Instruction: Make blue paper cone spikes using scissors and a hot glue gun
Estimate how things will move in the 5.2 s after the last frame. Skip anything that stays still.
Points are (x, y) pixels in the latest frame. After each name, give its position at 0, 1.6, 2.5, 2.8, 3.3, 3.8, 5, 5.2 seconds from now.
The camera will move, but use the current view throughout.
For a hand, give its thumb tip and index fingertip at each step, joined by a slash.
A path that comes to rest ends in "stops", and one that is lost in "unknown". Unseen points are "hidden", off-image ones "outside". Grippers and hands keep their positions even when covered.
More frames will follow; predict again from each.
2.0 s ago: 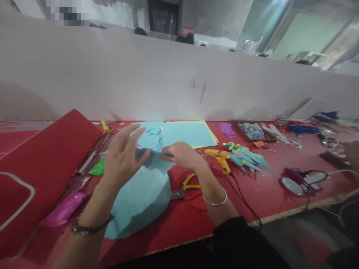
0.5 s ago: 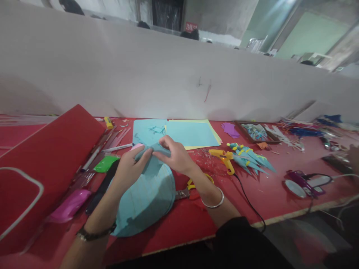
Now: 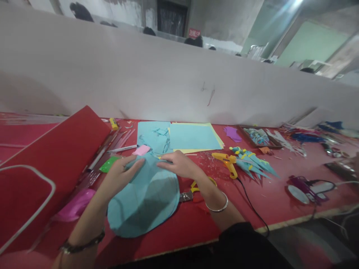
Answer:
small folded blue paper piece: (147, 165) (138, 161) hidden hidden hidden hidden hidden hidden
rounded blue paper sheet: (144, 200) (144, 200) (144, 200) (144, 194) (144, 197) (164, 196) (174, 196) (174, 204)
scissors with yellow and red handles: (191, 195) (191, 195) (191, 195) (193, 195) (201, 202) (222, 177) hidden hidden
left hand: (144, 160)/(141, 167) (132, 159)/(129, 163) (145, 167)/(145, 161) (150, 218)/(157, 190) (153, 223)/(157, 196) (170, 231)/(175, 199) unknown
right hand: (155, 165)/(166, 171) (162, 127)/(160, 128) (178, 181)/(178, 166) (191, 202)/(185, 187) (199, 205)/(194, 201) (217, 174)/(212, 165) (175, 246)/(171, 202) (179, 258)/(173, 208)

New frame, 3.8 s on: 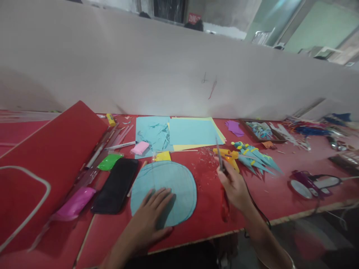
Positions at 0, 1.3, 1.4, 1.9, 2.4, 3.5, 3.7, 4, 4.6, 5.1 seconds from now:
rounded blue paper sheet: (164, 193) (173, 193) (174, 201) (176, 204) (177, 197) (175, 183) (176, 183) (177, 183) (172, 184) (174, 185)
scissors with yellow and red handles: (223, 174) hidden hidden hidden (110, 170) stops
right hand: (218, 171)/(213, 162) (176, 242)/(171, 198) (180, 253)/(173, 204) (175, 248)/(173, 218) (184, 225)/(180, 222) (194, 182)/(199, 188) (194, 180)/(197, 182) (194, 180)/(197, 181) (196, 180)/(197, 181) (196, 179)/(195, 177)

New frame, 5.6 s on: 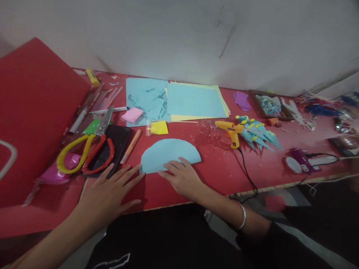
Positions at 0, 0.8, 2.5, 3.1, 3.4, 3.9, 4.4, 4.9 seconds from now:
rounded blue paper sheet: (170, 155) (169, 157) (169, 165) (177, 161) stops
left hand: (141, 198)/(146, 175) (133, 199)/(140, 177) (151, 153)/(150, 161) (156, 150)/(163, 143) (166, 142)/(169, 135) (167, 141)/(169, 132) (167, 141)/(170, 132) (170, 146)/(173, 137)
right hand: (167, 176)/(159, 172) (204, 172)/(197, 167) (187, 144)/(194, 129) (193, 136)/(190, 134) (194, 139)/(190, 139) (193, 143)/(188, 144) (195, 146)/(189, 149) (195, 145)/(193, 143)

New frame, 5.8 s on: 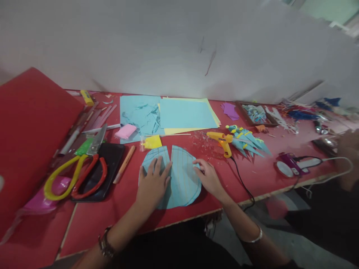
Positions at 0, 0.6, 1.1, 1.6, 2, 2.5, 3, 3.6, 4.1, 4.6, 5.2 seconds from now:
rounded blue paper sheet: (171, 178) (161, 177) (160, 178) (161, 176) (161, 176) (162, 189) stops
blue paper semicircle: hidden (188, 176) (192, 176) (196, 177) (201, 178) (197, 165) (175, 143) (175, 143) (174, 143) (178, 139) (173, 136)
scissors with yellow and red handles: (89, 157) (89, 157) (89, 157) (89, 157) (89, 157) (87, 158) (86, 157) (101, 158) stops
left hand: (166, 176)/(171, 163) (169, 179)/(171, 164) (173, 184)/(171, 164) (175, 190)/(171, 164) (175, 190)/(171, 165) (117, 161)/(103, 141) (117, 162)/(101, 148) (167, 166)/(166, 152) (165, 157)/(167, 148) unknown
right hand: (195, 167)/(192, 166) (198, 176)/(196, 169) (201, 177)/(199, 174) (207, 179)/(204, 178) (211, 177)/(208, 179) (214, 167)/(206, 169) (191, 145)/(184, 147) (188, 146)/(183, 147) (184, 149)/(179, 139) (189, 141)/(189, 128) (181, 144)/(180, 133)

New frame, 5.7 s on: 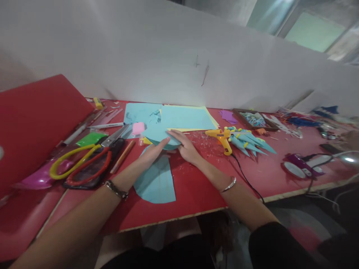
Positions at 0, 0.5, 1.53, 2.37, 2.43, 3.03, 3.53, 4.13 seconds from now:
blue paper semicircle: (163, 137) (167, 141) (170, 143) stops
left hand: (172, 138)/(173, 138) (170, 143)/(169, 144) (173, 149)/(172, 151) (175, 150)/(173, 152) (174, 150)/(173, 152) (171, 145)/(167, 150) stops
right hand: (179, 147)/(165, 133) (179, 136)/(171, 131) (173, 142)/(172, 141) (173, 143)/(173, 146) (173, 143)/(173, 145) (174, 143)/(173, 142) (174, 144)/(173, 144) (175, 144)/(173, 145)

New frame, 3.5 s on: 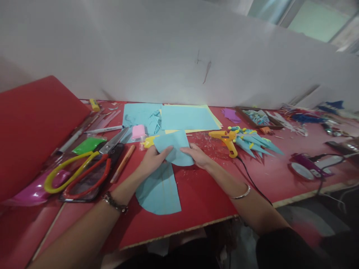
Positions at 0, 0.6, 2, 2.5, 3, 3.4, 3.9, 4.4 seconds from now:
blue paper semicircle: (175, 147) (175, 148) (177, 149) (179, 150) (175, 147) (176, 164) (176, 177) (169, 164)
left hand: (174, 147)/(168, 153) (173, 147)/(168, 154) (175, 150)/(166, 160) (175, 151)/(168, 158) (173, 147)/(172, 148) (161, 138)/(164, 151) (178, 159)/(166, 165) (165, 145)/(155, 153)
right hand: (177, 149)/(175, 148) (178, 148)/(176, 149) (185, 137)/(182, 142) (188, 136)/(187, 143) (183, 139)/(185, 147) (179, 149)/(182, 157) (174, 162)/(183, 166) (180, 150)/(184, 157)

